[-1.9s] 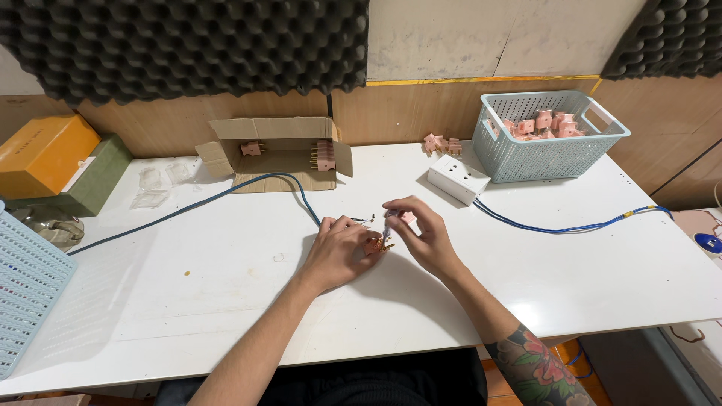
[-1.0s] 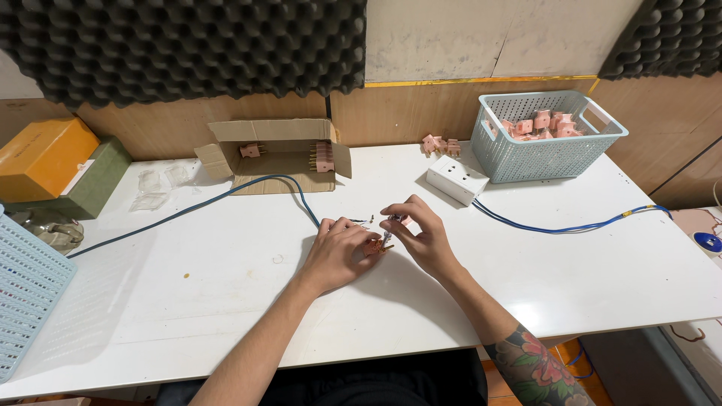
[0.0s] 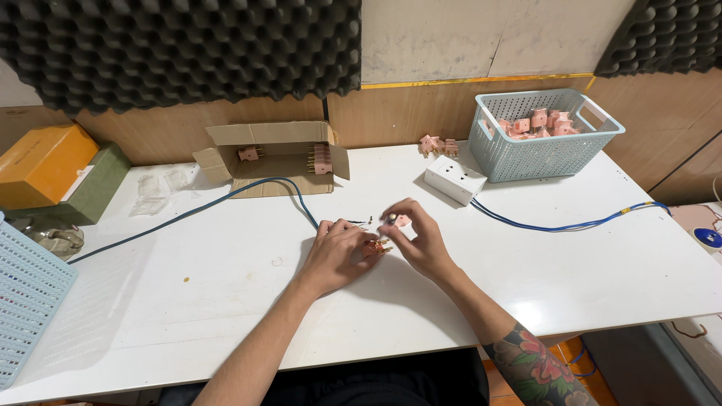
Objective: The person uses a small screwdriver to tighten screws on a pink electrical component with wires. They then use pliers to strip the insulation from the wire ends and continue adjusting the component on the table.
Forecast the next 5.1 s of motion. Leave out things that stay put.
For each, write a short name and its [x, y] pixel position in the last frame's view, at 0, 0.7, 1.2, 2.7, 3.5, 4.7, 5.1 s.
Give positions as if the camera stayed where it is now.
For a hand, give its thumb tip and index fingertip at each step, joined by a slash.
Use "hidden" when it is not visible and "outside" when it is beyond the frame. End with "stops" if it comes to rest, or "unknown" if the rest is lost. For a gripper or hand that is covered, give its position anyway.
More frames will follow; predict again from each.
small clear-handled screwdriver: [387, 227] [417, 220] [434, 215] hidden [391, 222] stops
right hand: [386, 226]/[387, 213] [416, 207]/[405, 187] [423, 223]/[426, 208] [374, 255]/[377, 237] [398, 214]/[391, 200] [395, 216]/[390, 208] [394, 216]/[392, 208]

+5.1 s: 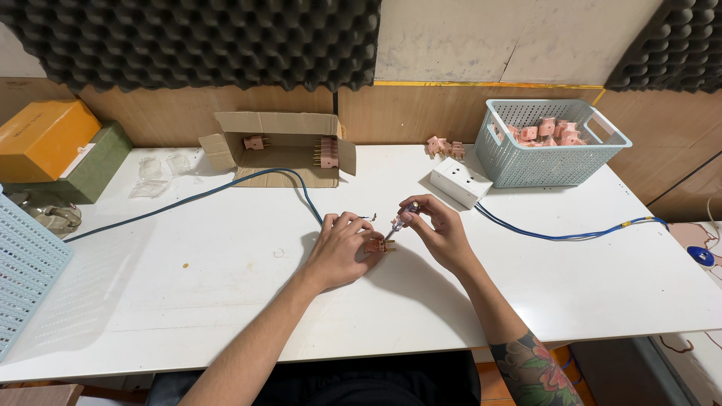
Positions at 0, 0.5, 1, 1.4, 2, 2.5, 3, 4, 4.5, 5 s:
right hand: [402, 215]/[400, 206] [401, 218]/[400, 204] [399, 219]/[394, 199] [399, 218]/[400, 201] [397, 217]/[408, 204] [392, 224]/[396, 208] [394, 221]/[401, 206] [394, 221]/[400, 206] [392, 222]/[379, 206] [391, 218]/[387, 200]

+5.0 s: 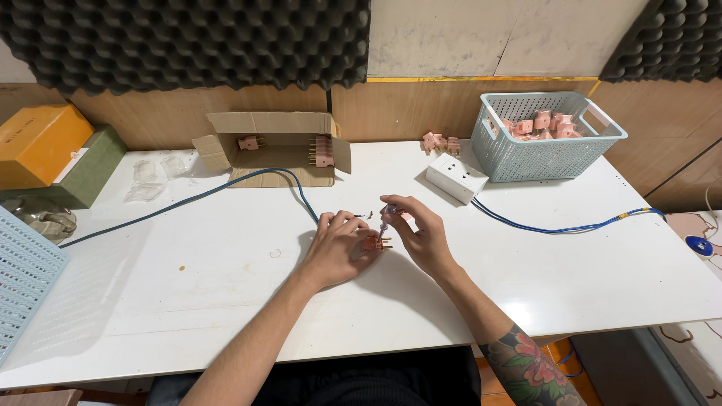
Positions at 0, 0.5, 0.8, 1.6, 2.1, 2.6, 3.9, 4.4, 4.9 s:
small clear-handled screwdriver: [386, 222] [389, 218] [388, 219] [387, 222] [387, 221] [391, 221] [429, 184] [421, 196] [416, 190]
right hand: [386, 216]/[381, 197] [390, 211]/[390, 192] [386, 215]/[388, 189] [391, 213]/[386, 199] [390, 214]/[390, 200] [400, 209]/[386, 191] [447, 184]/[449, 174] [436, 207]/[433, 186] [419, 214]/[410, 193]

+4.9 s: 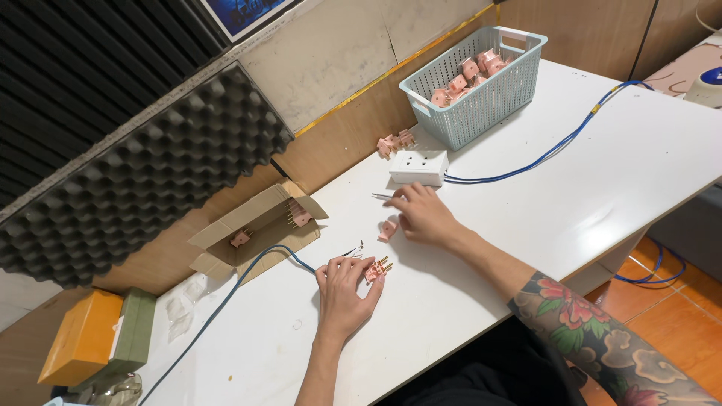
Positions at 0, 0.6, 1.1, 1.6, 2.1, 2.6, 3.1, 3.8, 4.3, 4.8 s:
pink plug body with brass pins: [376, 271] [376, 271] [372, 277] [369, 278] [370, 275] [357, 266] [324, 255] [348, 259] [355, 264] [352, 263]
pink plug cover: [388, 230] [379, 239] [367, 272] [366, 275] [367, 273] [354, 265] [321, 254] [345, 258] [352, 263] [350, 262]
left hand: [380, 278]/[375, 263] [373, 278]/[356, 249] [368, 290]/[355, 265] [368, 289]/[361, 277] [367, 286]/[360, 272] [358, 271]/[352, 263] [328, 260]/[320, 250] [341, 268]/[340, 260] [347, 273]/[350, 271] [348, 273]/[352, 270]
right hand: [404, 218]/[387, 204] [386, 242]/[384, 229] [373, 279]/[373, 262] [370, 283]/[370, 266] [373, 282]/[368, 267] [369, 256]/[362, 244] [363, 250]/[361, 248] [372, 247]/[371, 241] [360, 252]/[358, 251] [357, 260]/[357, 259]

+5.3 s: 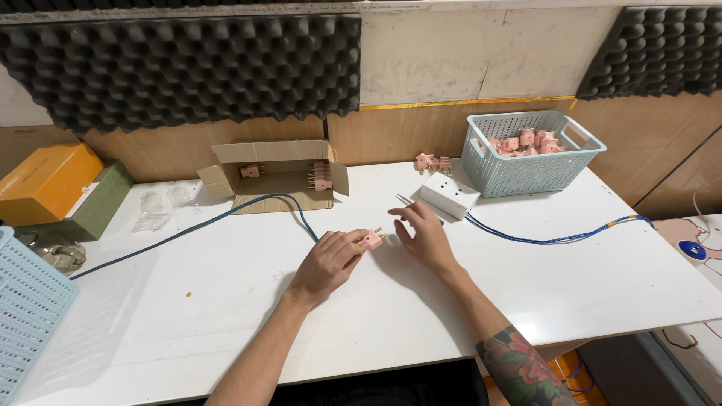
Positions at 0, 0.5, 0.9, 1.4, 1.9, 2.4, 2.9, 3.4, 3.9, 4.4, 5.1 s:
small clear-handled screwdriver: [406, 202] [406, 202] [406, 202] [406, 202] [406, 202] [406, 202] [406, 202] [406, 202] [406, 202] [415, 208] [368, 229]
pink plug body with brass pins: [372, 241] [354, 225] [359, 230] [367, 239] [368, 241] [368, 240] [357, 225] [363, 229] [364, 230] [357, 225] [331, 216]
pink plug cover: [371, 239] [353, 223] [358, 229] [366, 237] [367, 238] [367, 238] [356, 222] [362, 226] [363, 228] [356, 224] [330, 215]
small dark screw: [373, 231] [373, 230] [374, 230] [370, 234] [370, 235] [373, 229] [373, 228] [368, 231] [361, 228] [355, 226] [330, 217]
left hand: [364, 248]/[367, 248] [346, 239]/[352, 239] [349, 243]/[357, 244] [359, 249]/[363, 251] [360, 250]/[365, 252] [361, 250]/[367, 251] [357, 235]/[346, 227] [363, 234]/[358, 222] [365, 237]/[360, 228] [354, 231]/[347, 229] [329, 221]/[317, 220]
right hand: [397, 222]/[390, 214] [375, 236]/[374, 232] [381, 232]/[380, 230] [375, 237]/[372, 235] [376, 235]/[372, 235] [381, 230]/[378, 227] [380, 232]/[377, 226] [375, 233]/[372, 229] [371, 237]/[372, 232] [417, 213]/[417, 204] [380, 235]/[378, 226]

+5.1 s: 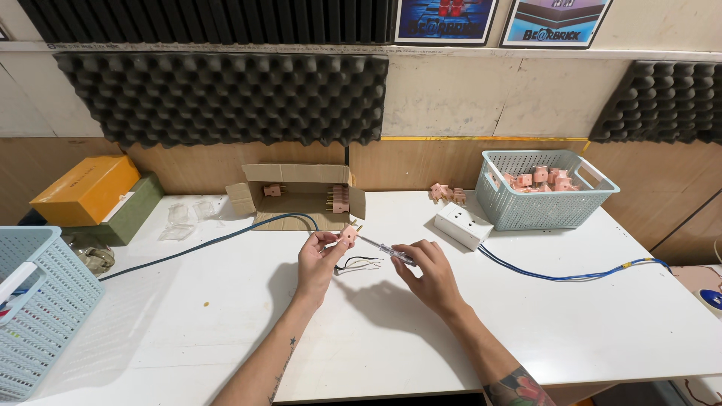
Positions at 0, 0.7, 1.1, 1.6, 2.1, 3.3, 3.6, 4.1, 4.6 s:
left hand: [347, 241]/[335, 239] [350, 244]/[339, 241] [351, 244]/[340, 242] [349, 246]/[335, 248] stops
right hand: [396, 258]/[394, 249] [394, 261]/[390, 252] [393, 261]/[391, 253] [392, 260]/[387, 252] [388, 261]/[386, 254] [386, 265]/[388, 263] [387, 267]/[391, 262] stops

